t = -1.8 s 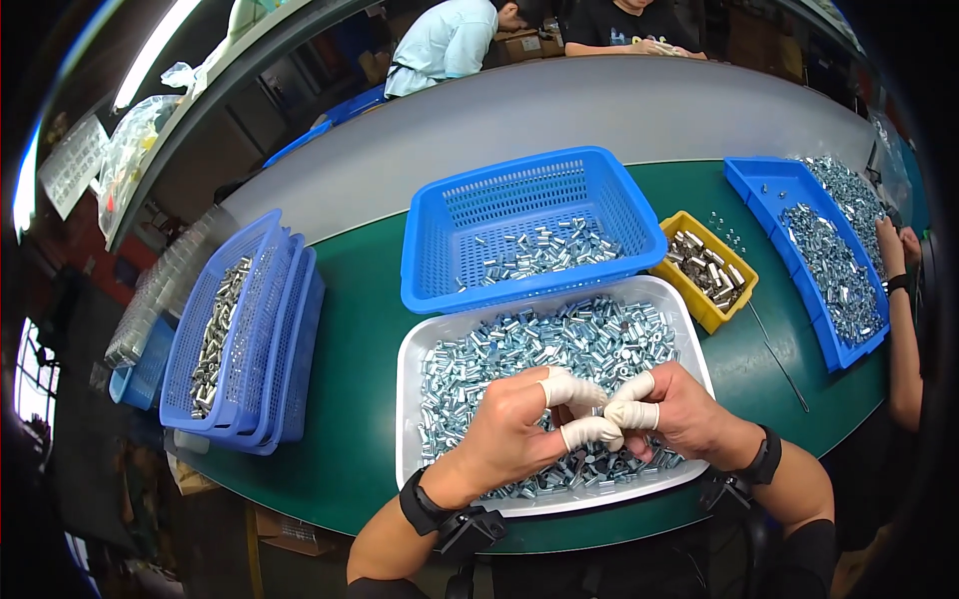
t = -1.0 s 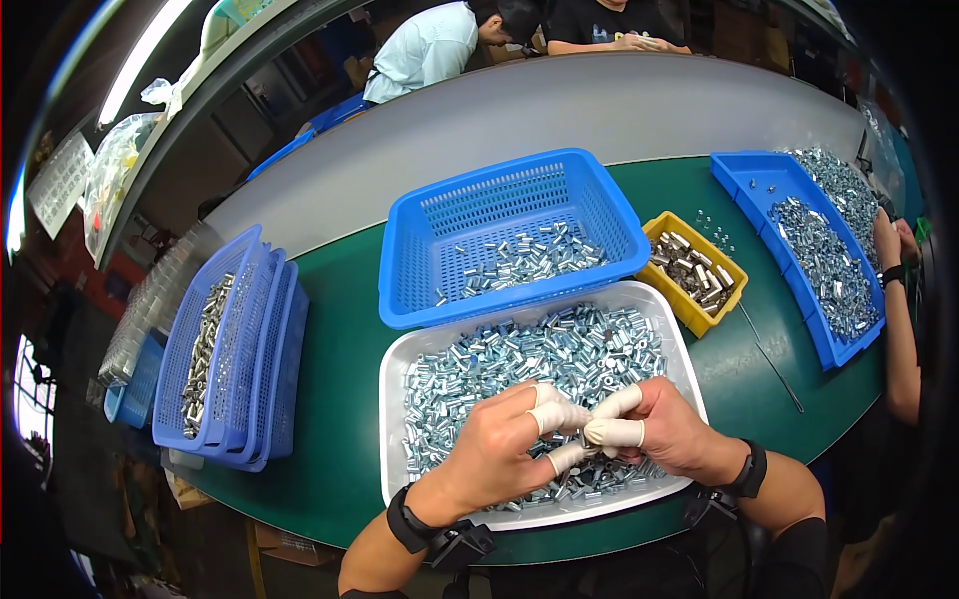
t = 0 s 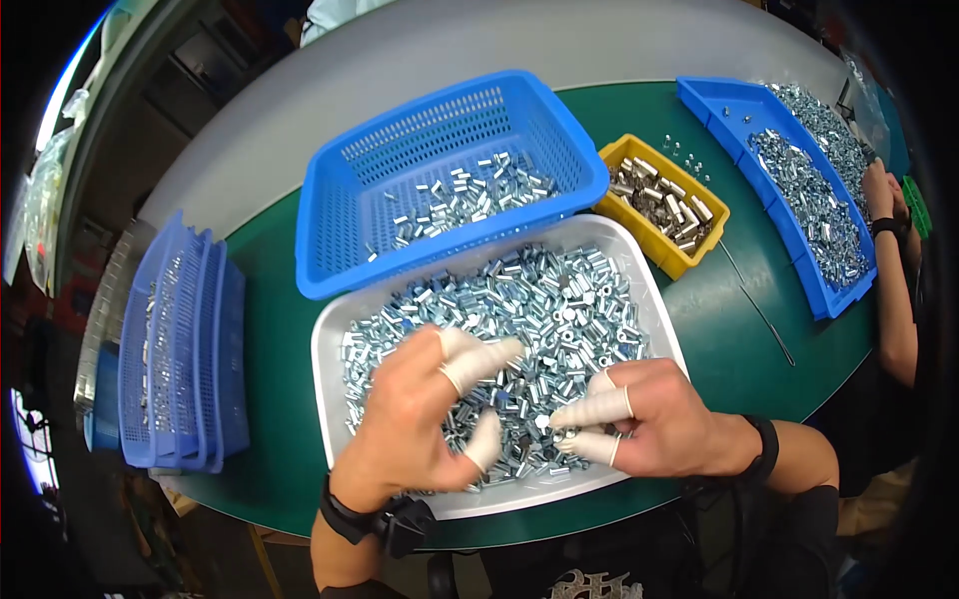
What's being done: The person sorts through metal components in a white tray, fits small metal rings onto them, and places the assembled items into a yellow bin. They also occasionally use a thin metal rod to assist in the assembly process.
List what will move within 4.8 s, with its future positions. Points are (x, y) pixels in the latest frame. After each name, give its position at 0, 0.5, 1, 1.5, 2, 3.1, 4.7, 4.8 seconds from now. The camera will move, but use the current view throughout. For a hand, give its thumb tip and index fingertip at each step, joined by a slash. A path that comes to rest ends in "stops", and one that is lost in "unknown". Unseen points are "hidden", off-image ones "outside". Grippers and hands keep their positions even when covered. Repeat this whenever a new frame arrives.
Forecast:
first bunch of silver metal sleeves: (563, 436) (586, 490) (587, 494) (584, 485) (524, 157) hidden hidden hidden
left hand: (509, 411)/(506, 363) (486, 405)/(466, 347) (485, 411)/(461, 347) (480, 383)/(467, 344) (487, 365)/(481, 337) (509, 361)/(521, 338) (559, 403)/(566, 361) (558, 405)/(566, 363)
right hand: (568, 442)/(558, 423) (592, 497)/(575, 478) (594, 502)/(576, 479) (592, 493)/(575, 474) (523, 180)/(529, 168) (573, 342)/(562, 327) (576, 386)/(556, 382) (574, 388)/(555, 384)

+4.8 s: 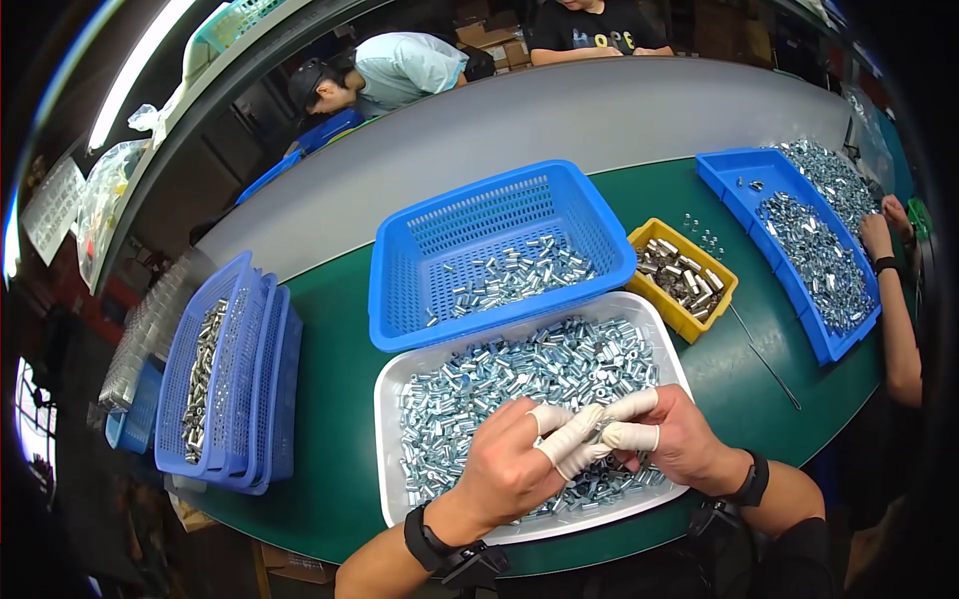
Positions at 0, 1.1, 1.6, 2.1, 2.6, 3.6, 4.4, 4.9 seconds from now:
second bunch of silver metal sleeves: (602, 425) hidden hidden hidden hidden (612, 509) (607, 510) (615, 506)
left hand: (591, 446)/(599, 410) (573, 462)/(591, 441) (555, 467)/(578, 442) (549, 462)/(577, 441) (549, 475)/(571, 458) (519, 422)/(520, 386) stops
right hand: (605, 432)/(589, 430) (573, 463)/(560, 461) (564, 467)/(546, 452) (561, 463)/(543, 455) (562, 484)/(542, 474) (615, 517)/(594, 495) stops

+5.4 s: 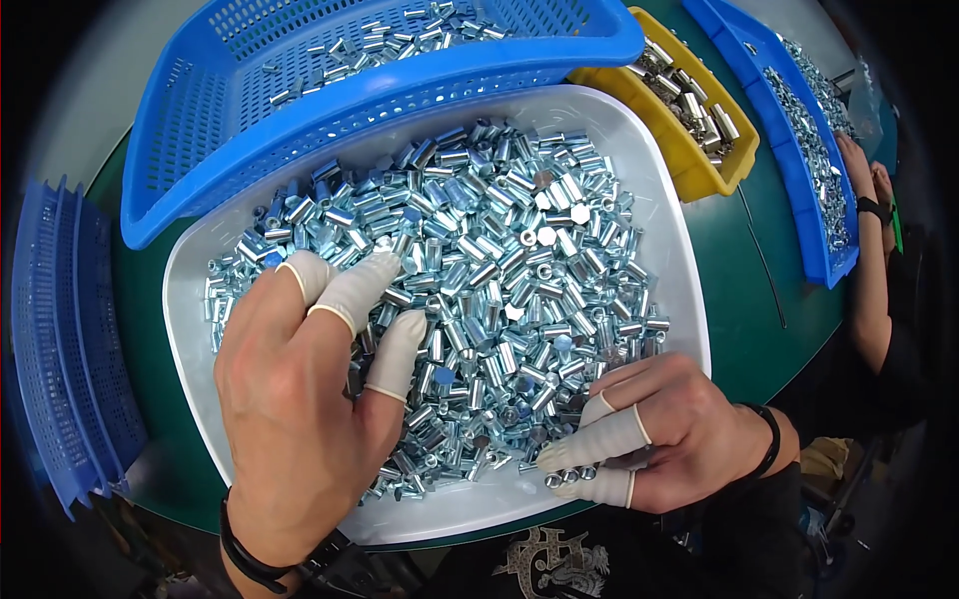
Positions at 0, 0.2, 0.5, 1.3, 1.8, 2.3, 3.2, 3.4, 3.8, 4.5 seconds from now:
second bunch of silver metal sleeves: (569, 476) (576, 473) (594, 433) hidden hidden hidden hidden hidden hidden hidden
left hand: (384, 325)/(384, 263) (400, 325)/(386, 267) (416, 308)/(407, 253) (418, 294)/(411, 256) (405, 309)/(414, 274) (431, 303)/(441, 271) (457, 312)/(464, 290) (457, 313)/(466, 294) (460, 303)/(468, 288) (463, 301)/(485, 270)
right hand: (571, 486)/(551, 466) (577, 480)/(552, 461) (590, 456)/(569, 421) (493, 70)/(490, 32) (530, 255)/(518, 245) (544, 262)/(529, 246) (514, 282)/(503, 256) (525, 298)/(515, 270) (539, 310)/(531, 285) (554, 408)/(538, 377)

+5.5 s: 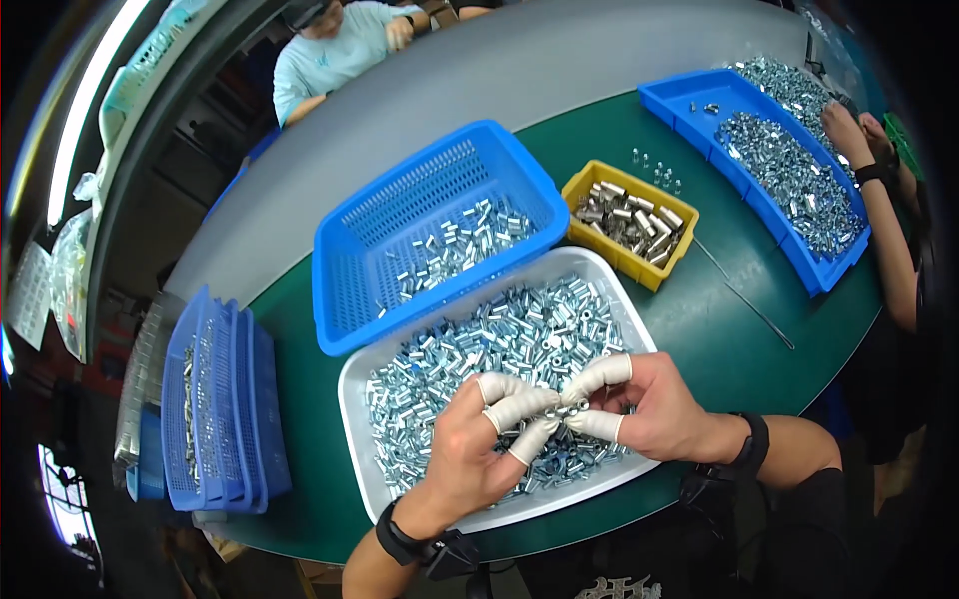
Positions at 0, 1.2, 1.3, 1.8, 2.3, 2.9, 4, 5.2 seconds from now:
third bunch of silver metal sleeves: (572, 409) (578, 408) (578, 406) (579, 408) (589, 410) hidden hidden (609, 486)
left hand: (541, 419)/(550, 397) (562, 433)/(554, 410) (561, 432)/(555, 408) (559, 436)/(555, 408) (561, 436)/(560, 409) (563, 441)/(589, 411) (565, 460)/(594, 417) (490, 419)/(493, 370)
right hand: (570, 420)/(561, 401) (573, 423)/(557, 407) (574, 423)/(558, 408) (569, 427)/(556, 415) (569, 433)/(555, 428) (566, 440)/(559, 441) (566, 484)/(551, 468) (614, 497)/(584, 476)

